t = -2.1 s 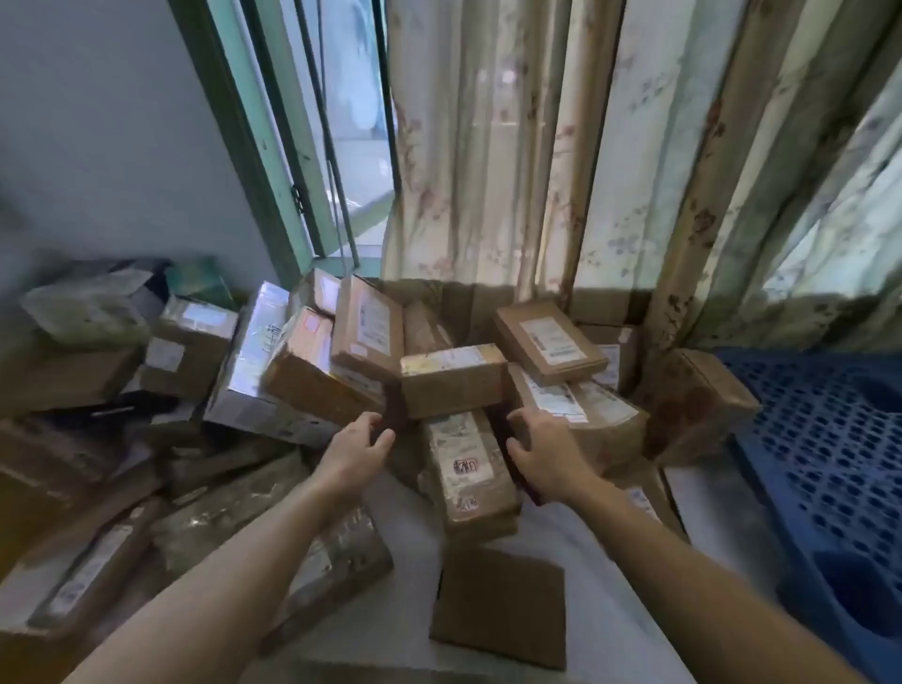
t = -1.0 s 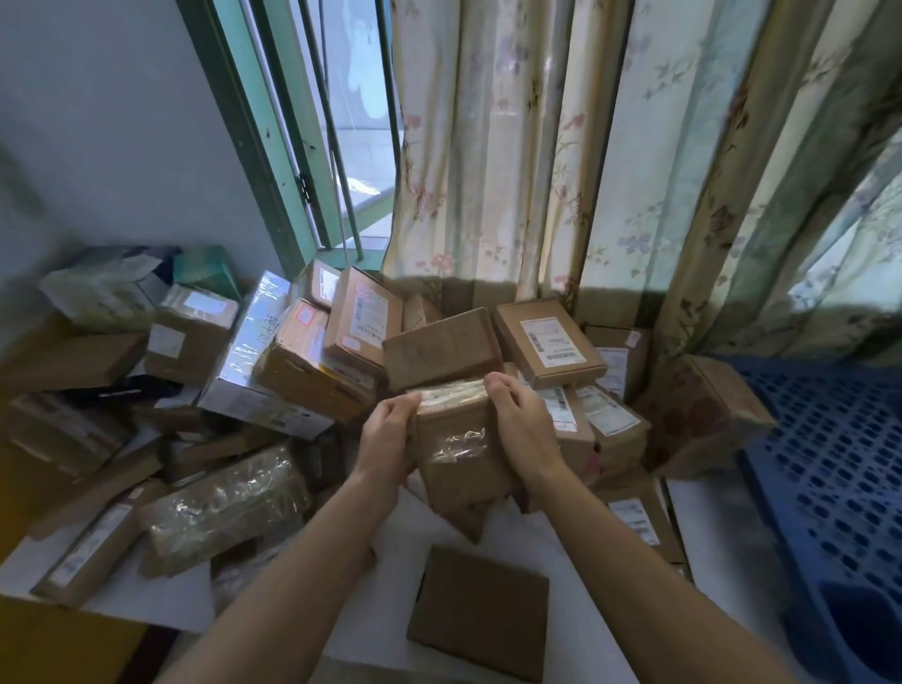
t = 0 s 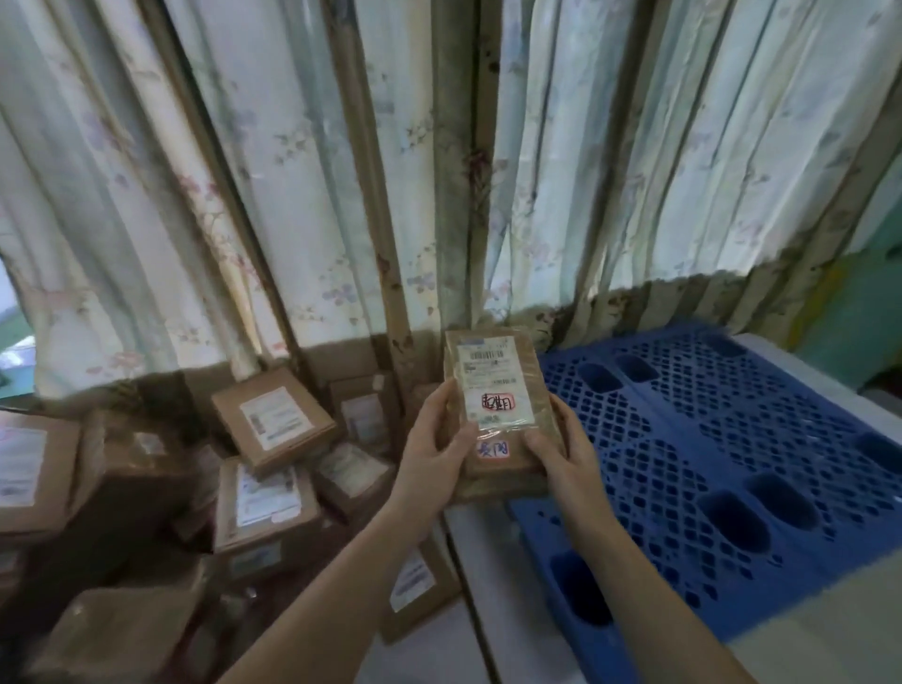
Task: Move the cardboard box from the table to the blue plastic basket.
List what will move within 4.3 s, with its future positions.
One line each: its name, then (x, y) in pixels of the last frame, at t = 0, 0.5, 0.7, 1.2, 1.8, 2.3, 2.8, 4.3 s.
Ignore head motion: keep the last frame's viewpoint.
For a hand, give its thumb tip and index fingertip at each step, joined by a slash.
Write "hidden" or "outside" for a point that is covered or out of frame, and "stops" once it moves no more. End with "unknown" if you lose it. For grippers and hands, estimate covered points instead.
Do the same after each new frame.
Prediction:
taped cardboard box with red-stamped label: (498, 406) (550, 377) (531, 368) (492, 364) stops
cardboard box with red circles: (442, 430) (442, 430) (442, 430) (442, 430) (435, 424) (415, 408) (420, 366) (548, 458)
left hand: (470, 424)/(455, 382) (533, 398)/(515, 372) (516, 386)/(500, 367) (476, 372)/(463, 362) (433, 406)/(410, 382) (389, 418)/(384, 396) (382, 349)/(389, 365) (517, 452)/(539, 454)
right hand: (525, 429)/(541, 395) (570, 397)/(571, 372) (549, 385)/(546, 363) (506, 379)/(507, 361) (508, 385)/(508, 387) (453, 379)/(448, 390) (471, 365)/(471, 351) (571, 443)/(574, 418)

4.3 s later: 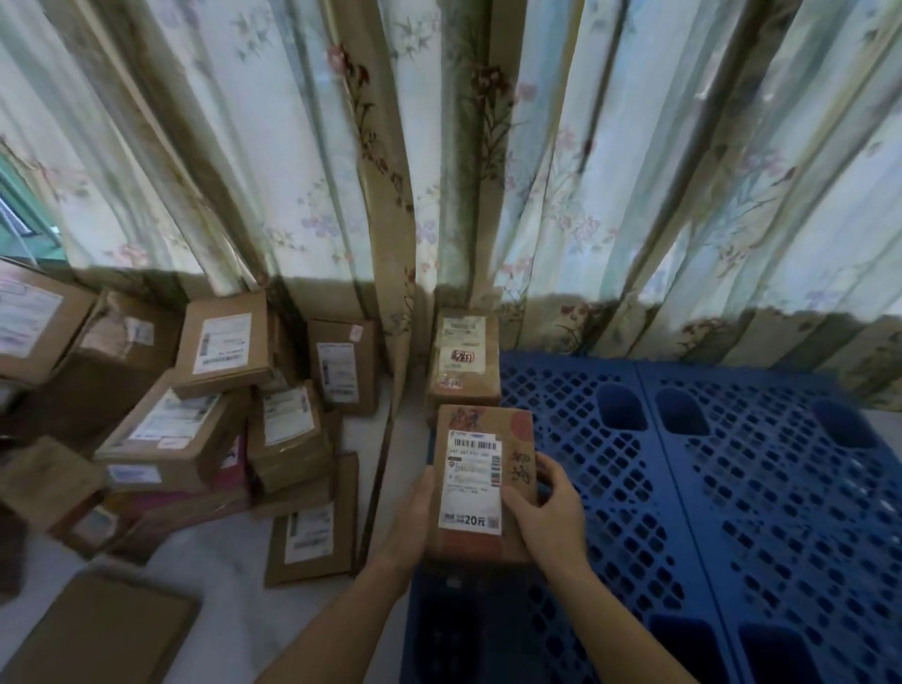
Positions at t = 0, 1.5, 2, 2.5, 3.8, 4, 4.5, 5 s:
small cardboard box with white label: (289, 430) (289, 430) (289, 430) (291, 430) (448, 418) (507, 457) (555, 422) (555, 357)
left hand: (432, 470)/(464, 480) (458, 369)/(446, 375) (300, 428)/(307, 420) (241, 443)/(248, 436) (376, 486)/(377, 432) (468, 522)/(452, 462) (527, 458)/(507, 411) (505, 390)/(487, 356)
right hand: (504, 484)/(529, 454) (499, 388)/(501, 386) (354, 397)/(358, 373) (288, 429)/(293, 427) (464, 460)/(492, 431) (542, 505)/(565, 472) (585, 448)/(601, 429) (580, 361)/(588, 362)

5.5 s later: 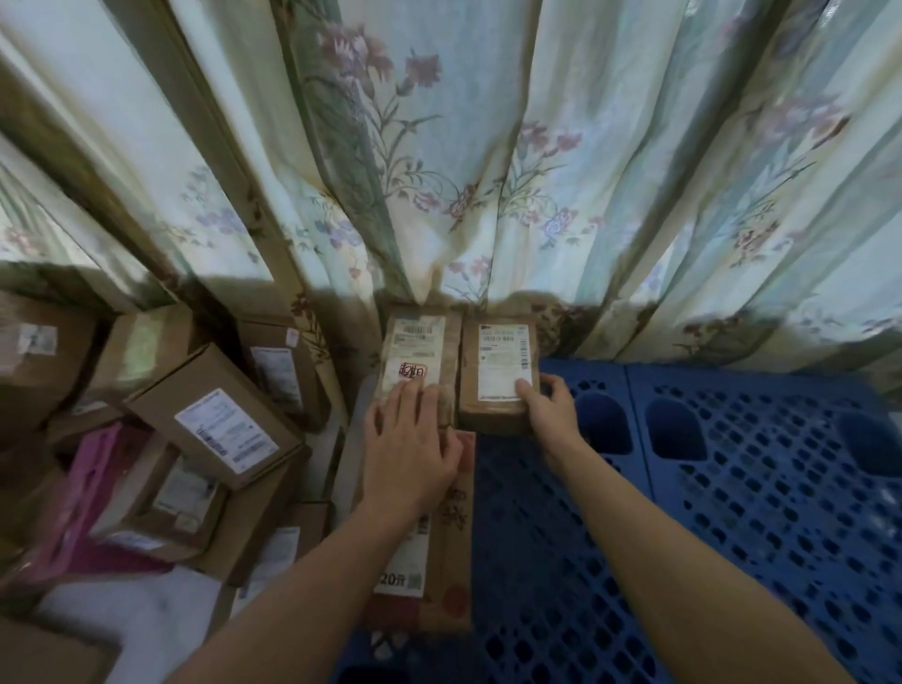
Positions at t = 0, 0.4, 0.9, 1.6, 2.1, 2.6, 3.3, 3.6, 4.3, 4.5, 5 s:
cardboard box with label and small red-edged sticker: (162, 501) (162, 501) (175, 518) (127, 455) (295, 410) (537, 460) (522, 498) stops
left hand: (450, 427)/(432, 386) (397, 410)/(384, 370) (152, 457)/(139, 436) (64, 480)/(54, 456) (250, 440)/(239, 397) (425, 473)/(417, 419) (439, 476)/(416, 421) (440, 475)/(417, 420) (141, 528)/(125, 492) (59, 549)/(57, 515) outside
right hand: (519, 380)/(531, 376) (502, 374)/(532, 348) (223, 463)/(240, 435) (140, 473)/(179, 442) (327, 449)/(363, 405) (570, 490)/(586, 465) (555, 527)/(560, 498) (547, 521)/(548, 501) (251, 487)/(259, 445) (166, 515)/(176, 476) outside

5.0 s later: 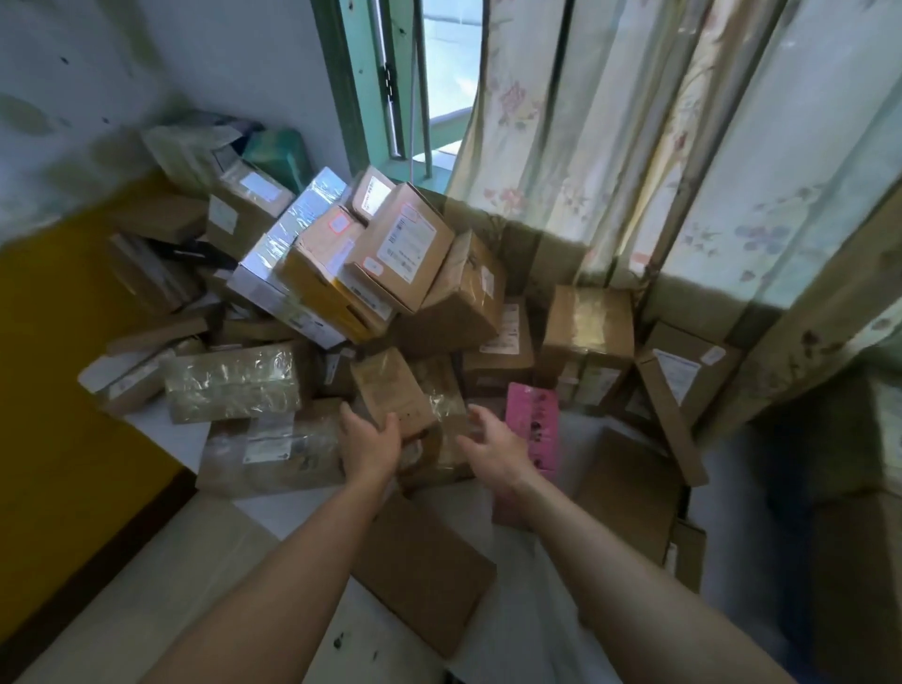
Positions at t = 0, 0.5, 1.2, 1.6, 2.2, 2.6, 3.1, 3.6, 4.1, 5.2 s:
narrow cardboard box with yellow tape: (395, 399) (504, 371) outside outside outside outside outside outside outside outside
left hand: (394, 414)/(350, 405) (470, 398)/(478, 398) outside outside outside outside outside outside outside outside
right hand: (454, 436)/(459, 405) (532, 400)/(543, 395) outside outside outside outside outside outside outside outside

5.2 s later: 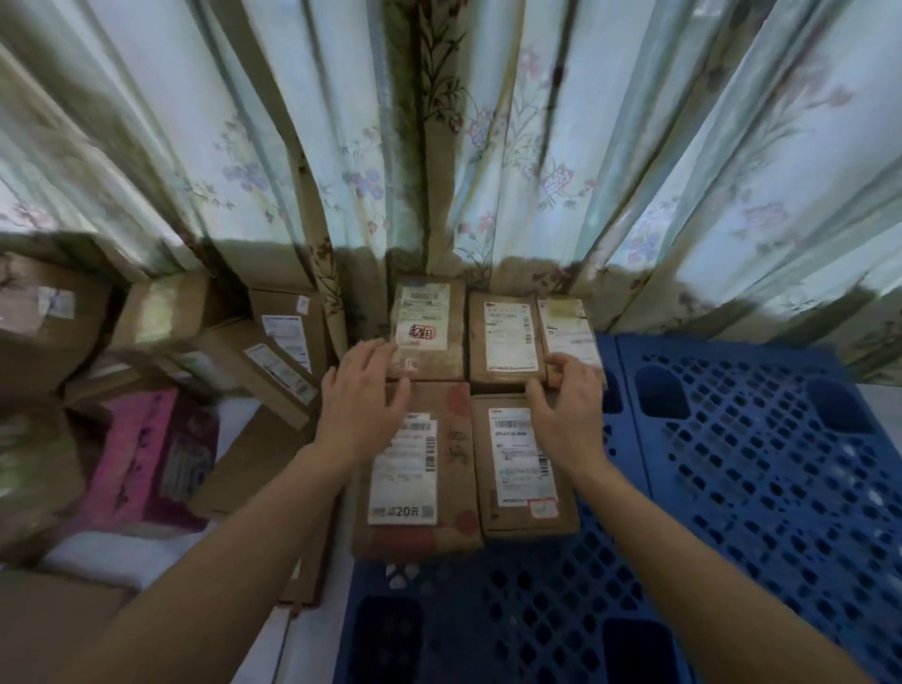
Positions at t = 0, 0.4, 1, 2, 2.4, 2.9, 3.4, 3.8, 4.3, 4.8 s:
large brown cardboard box: (45, 322) (45, 322) (45, 322) outside outside outside (141, 313) (417, 372) (676, 438) (651, 516)
left hand: (405, 376)/(395, 345) (120, 416)/(110, 375) outside outside outside outside (34, 314)/(48, 249) (321, 344)/(372, 331) (574, 413)/(583, 403) (594, 459)/(609, 447)
right hand: (533, 379)/(546, 359) (261, 405)/(288, 364) outside/(10, 346) outside outside outside (164, 362)/(214, 324) (486, 429)/(528, 383) (792, 467)/(786, 420) (852, 448)/(797, 422)

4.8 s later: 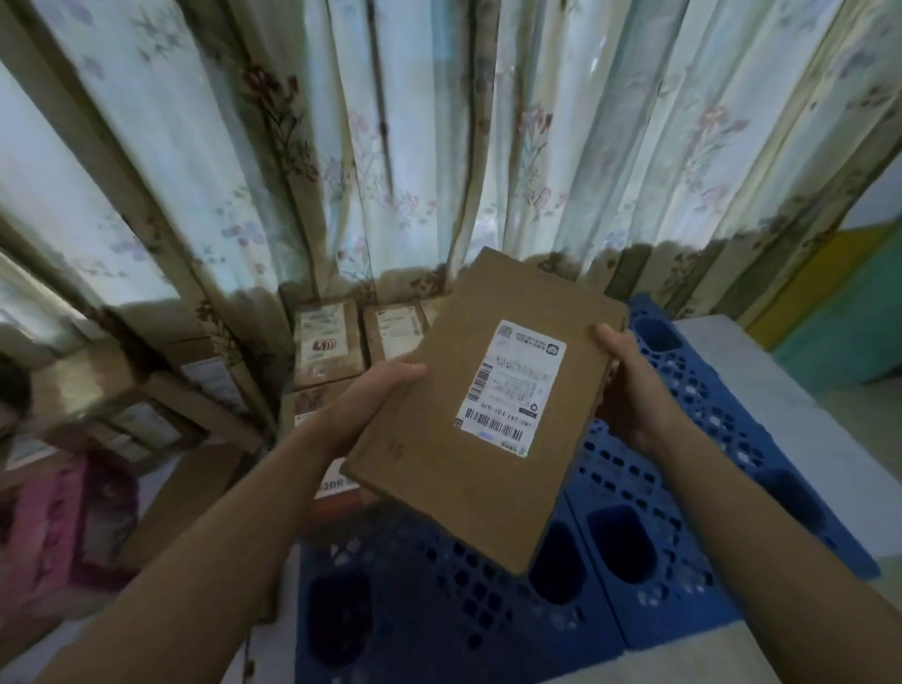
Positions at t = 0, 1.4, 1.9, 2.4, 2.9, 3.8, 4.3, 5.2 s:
large brown cardboard box: (490, 406) (427, 602) (423, 590) (412, 593) (402, 595) stops
cube-shaped cardboard box with tape strip: (87, 395) (87, 395) (87, 395) (87, 395) (87, 395) (87, 395) (92, 382) outside
left hand: (436, 371)/(451, 366) (297, 626)/(319, 605) (297, 614)/(321, 604) (282, 614)/(307, 602) (24, 561)/(40, 525) outside (21, 409)/(19, 395) outside
right hand: (589, 325)/(581, 329) (541, 601)/(541, 567) (517, 590)/(530, 558) (500, 602)/(526, 552) (234, 529)/(271, 446) (64, 411)/(112, 375) (73, 368)/(108, 365) outside/(27, 488)

